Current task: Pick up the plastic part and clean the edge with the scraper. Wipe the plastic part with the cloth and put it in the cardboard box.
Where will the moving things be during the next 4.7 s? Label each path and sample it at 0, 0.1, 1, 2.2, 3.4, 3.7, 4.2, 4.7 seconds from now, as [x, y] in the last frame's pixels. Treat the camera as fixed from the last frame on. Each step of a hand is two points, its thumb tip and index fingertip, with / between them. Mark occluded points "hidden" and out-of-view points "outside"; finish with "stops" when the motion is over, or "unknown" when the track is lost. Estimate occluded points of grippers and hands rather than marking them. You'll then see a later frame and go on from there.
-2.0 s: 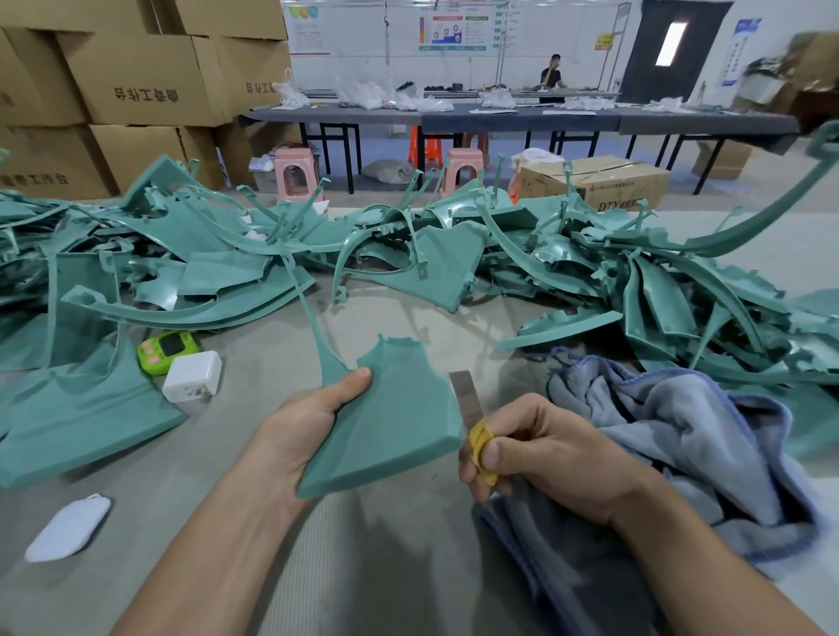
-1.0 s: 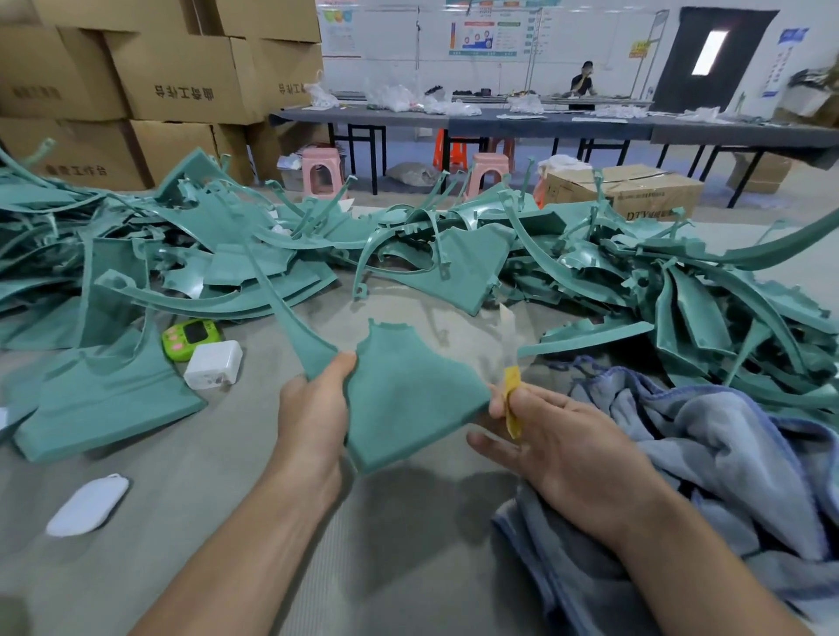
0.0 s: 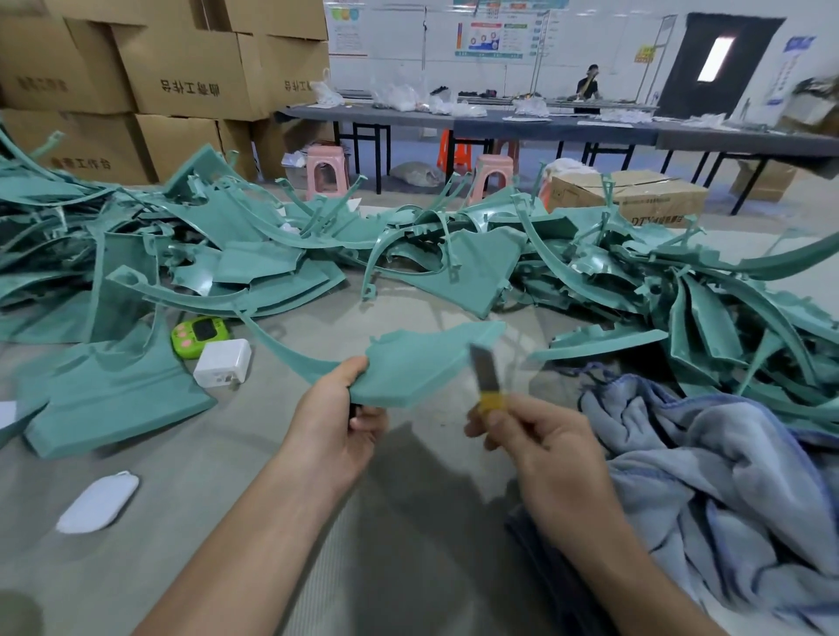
green plastic part with curved arm: [409, 363] [427, 372] [444, 462] [389, 315] [364, 314] [359, 356] [409, 368] [387, 337]
yellow-handled scraper: [489, 391] [448, 427] [521, 442] [498, 429] [535, 391] [523, 437] hidden hidden
blue-grey cloth: [708, 492] [708, 492] [708, 492] [708, 492] [708, 492] [673, 524] [609, 516] [517, 450]
left hand: [373, 363]/[374, 365] [386, 366]/[388, 370] [434, 417]/[439, 398] [354, 359]/[351, 348] [350, 350]/[347, 359] [341, 345]/[339, 330] [398, 388]/[400, 394] [376, 374]/[387, 372]
right hand: [486, 408]/[472, 423] [446, 435]/[439, 453] [524, 398]/[511, 409] [512, 423]/[520, 437] [544, 385]/[551, 423] [658, 438]/[669, 406] [536, 314]/[511, 308] [374, 446]/[371, 347]

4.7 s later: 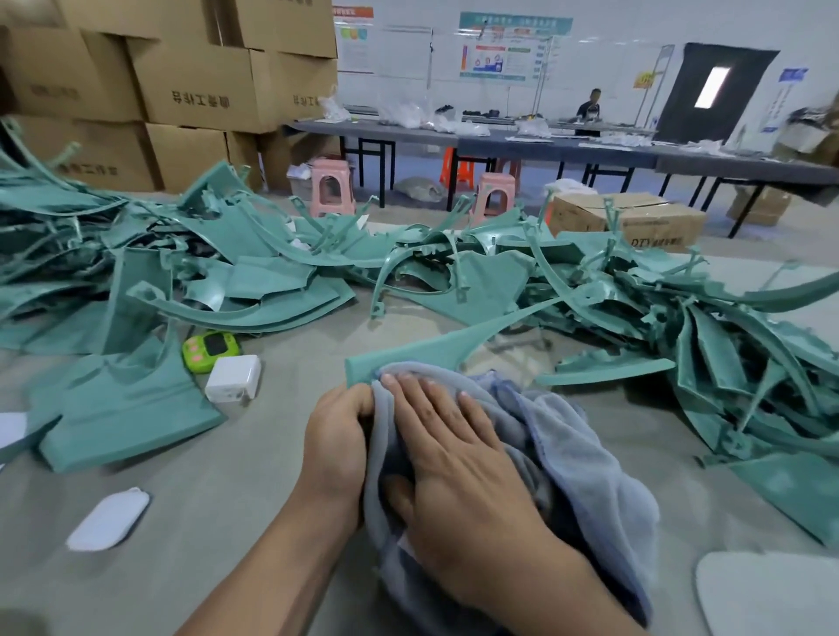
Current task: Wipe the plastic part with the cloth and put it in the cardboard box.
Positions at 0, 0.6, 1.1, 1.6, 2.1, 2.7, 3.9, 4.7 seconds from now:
green plastic part with curved arm: [400, 359] [402, 385] [435, 397] [540, 347] [410, 405] [445, 402] [391, 360] [399, 374]
blue-grey cloth: [531, 479] [498, 467] [541, 413] [595, 474] [481, 478] [533, 461] [530, 482] [572, 481]
left hand: [389, 396]/[399, 394] [404, 439]/[369, 437] [422, 424]/[454, 420] [435, 426]/[463, 425] [444, 403]/[436, 434] [446, 422]/[482, 413] [333, 356]/[384, 373] [339, 354]/[367, 363]
right hand: [387, 469]/[386, 370] [466, 335]/[484, 286] [613, 324]/[597, 318] [424, 373]/[434, 411] [449, 320]/[438, 348] [512, 324]/[511, 332] [373, 459]/[371, 394] [425, 494]/[404, 478]

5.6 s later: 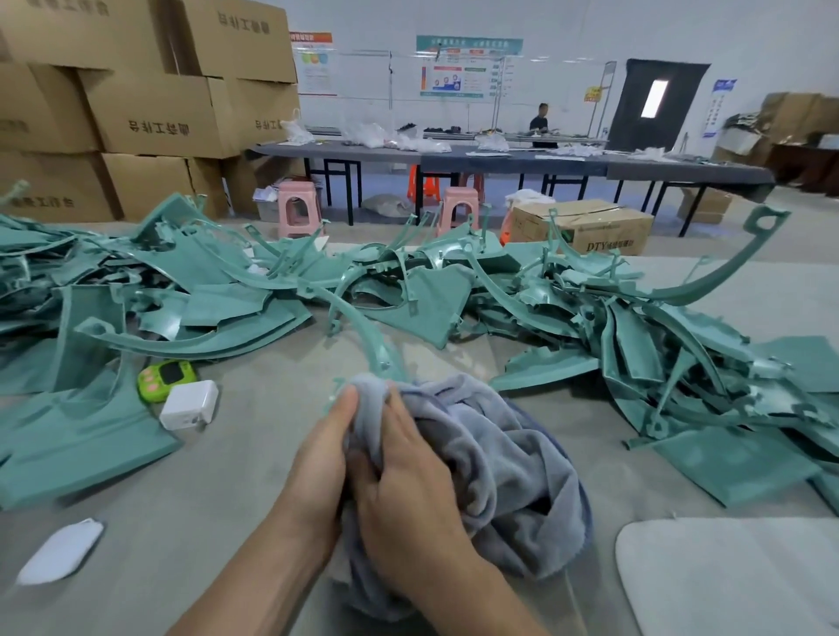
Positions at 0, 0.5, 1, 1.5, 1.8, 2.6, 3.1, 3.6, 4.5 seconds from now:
green plastic part with curved arm: [381, 361] [376, 363] [370, 366] [366, 422] [380, 482] [399, 441] [365, 425] [454, 406] hidden
blue-grey cloth: [478, 472] [473, 474] [467, 464] [448, 479] [464, 422] [471, 512] [478, 499] [550, 488] [550, 488]
right hand: [353, 442]/[359, 388] [366, 410]/[387, 347] [360, 448]/[351, 402] [432, 364]/[440, 398] [409, 316]/[426, 333] [469, 420]/[470, 418] [527, 445]/[553, 395] [464, 433]/[463, 418] unknown

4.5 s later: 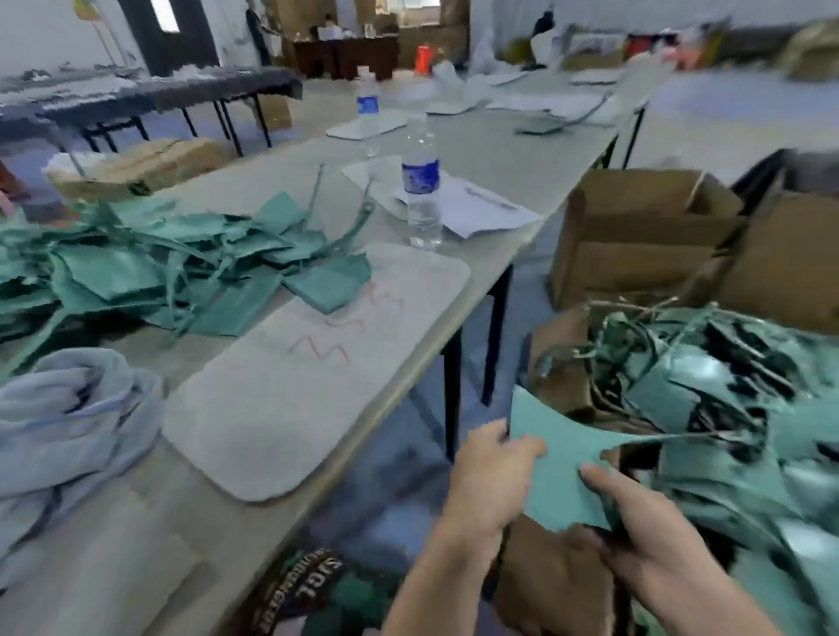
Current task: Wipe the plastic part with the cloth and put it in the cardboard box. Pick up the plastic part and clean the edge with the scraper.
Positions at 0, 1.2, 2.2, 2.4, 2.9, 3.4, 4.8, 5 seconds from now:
left hand: [538, 448]/[544, 451] [535, 432]/[545, 422] outside outside outside outside outside outside
right hand: [569, 474]/[556, 466] [528, 442]/[525, 436] outside outside outside outside outside outside

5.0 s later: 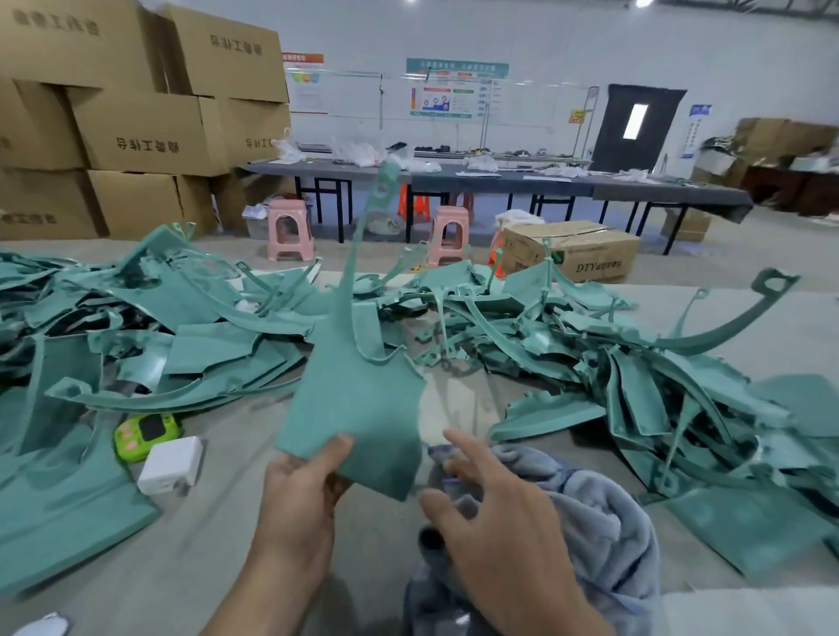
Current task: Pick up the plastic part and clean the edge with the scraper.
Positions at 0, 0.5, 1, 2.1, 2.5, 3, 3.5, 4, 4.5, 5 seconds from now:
yellow-handled scraper: hidden [497, 520] hidden [471, 450] [433, 473] [449, 447] [505, 429] [479, 431] [486, 438] [471, 455]
blue-grey cloth: [577, 538] [633, 494] [686, 532] stops
green plastic part with curved arm: [357, 409] [303, 414] [332, 428] [338, 424] [361, 449] [371, 452] [360, 455] [344, 448] [350, 472] [356, 499]
left hand: [351, 440]/[350, 415] [290, 439]/[281, 416] [313, 453]/[309, 470] [307, 465]/[321, 413] [346, 479]/[358, 427] [336, 491]/[361, 437] [331, 484]/[358, 434] [324, 478]/[354, 427] [333, 472]/[339, 461] [335, 503]/[349, 492]
right hand: [416, 495]/[431, 428] [688, 424]/[661, 398] [494, 588]/[468, 570] [477, 479]/[479, 478] [449, 492]/[440, 500] [459, 466]/[455, 489] [511, 449]/[506, 473] [482, 462]/[474, 483] [494, 460]/[488, 474] [494, 463]/[488, 478]

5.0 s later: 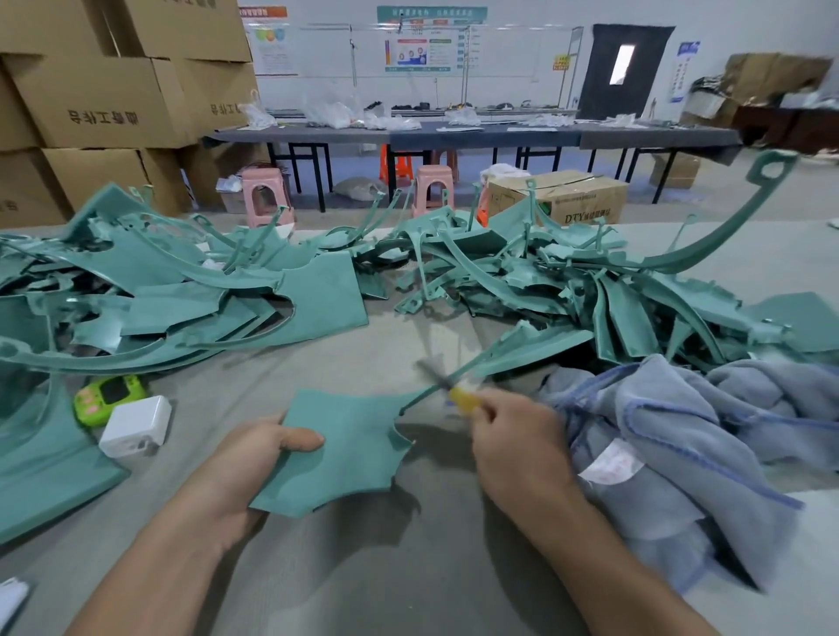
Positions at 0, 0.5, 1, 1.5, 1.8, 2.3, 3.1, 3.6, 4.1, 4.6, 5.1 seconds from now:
yellow-handled scraper: [456, 392] [471, 383] [466, 397] [428, 419] [470, 401] [443, 416] [428, 443] [432, 425] [434, 437] [422, 445] [428, 451]
right hand: [480, 398]/[475, 414] [491, 388]/[485, 403] [489, 398]/[481, 405] [456, 421]/[446, 435] [489, 404]/[484, 423] [467, 419]/[472, 438] [455, 440]/[440, 448] [455, 421]/[440, 422] [455, 426]/[437, 430] [439, 440]/[415, 431] [451, 452]/[419, 443]

